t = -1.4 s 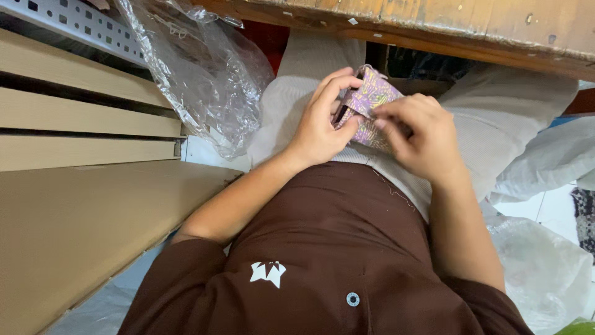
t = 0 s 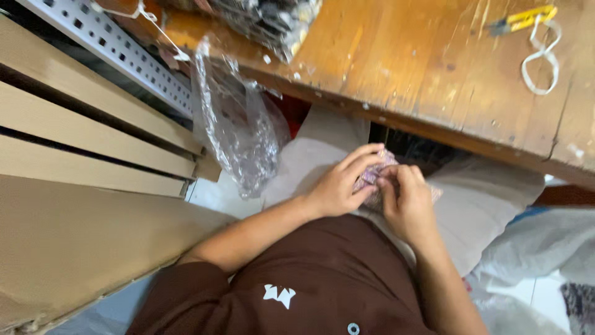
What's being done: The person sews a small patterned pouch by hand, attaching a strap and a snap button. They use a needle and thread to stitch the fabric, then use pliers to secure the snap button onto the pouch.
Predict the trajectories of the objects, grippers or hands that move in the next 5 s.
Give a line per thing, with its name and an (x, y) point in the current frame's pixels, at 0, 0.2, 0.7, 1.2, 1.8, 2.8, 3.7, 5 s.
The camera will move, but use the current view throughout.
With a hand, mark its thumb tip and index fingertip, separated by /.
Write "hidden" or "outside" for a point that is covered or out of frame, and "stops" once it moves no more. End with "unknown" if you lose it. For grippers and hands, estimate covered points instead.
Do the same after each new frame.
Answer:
pink and yellow patterned pouch: (379, 175) (379, 167) (380, 166) (406, 138) (393, 155) (395, 154) (378, 201) (379, 191)
left hand: (373, 189)/(382, 159) (374, 187)/(382, 158) (377, 177)/(383, 140) (396, 171)/(390, 119) (382, 161)/(374, 137) (385, 164)/(378, 147) (362, 188)/(366, 173) (361, 202)/(365, 197)
right hand: (383, 181)/(388, 174) (382, 177)/(391, 162) (384, 167)/(383, 157) (414, 149)/(422, 142) (407, 162)/(407, 158) (397, 171)/(403, 165) (366, 183)/(364, 179) (375, 189)/(388, 177)

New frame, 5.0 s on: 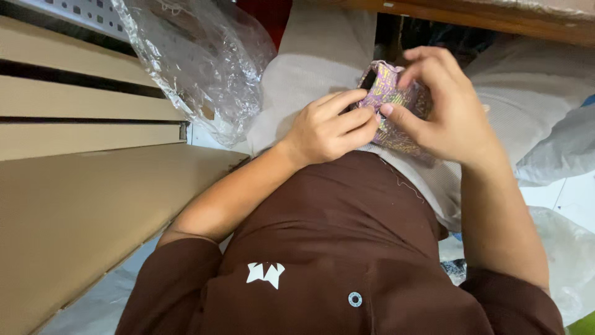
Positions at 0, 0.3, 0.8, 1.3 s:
pink and yellow patterned pouch: (392, 110) (404, 125) (402, 127) (393, 126)
left hand: (369, 128)/(373, 122) (364, 136)/(374, 125) (366, 133)/(379, 123) (372, 139)/(394, 90)
right hand: (388, 107)/(405, 87) (387, 105)/(414, 83) (384, 106)/(413, 85) (399, 119)/(419, 120)

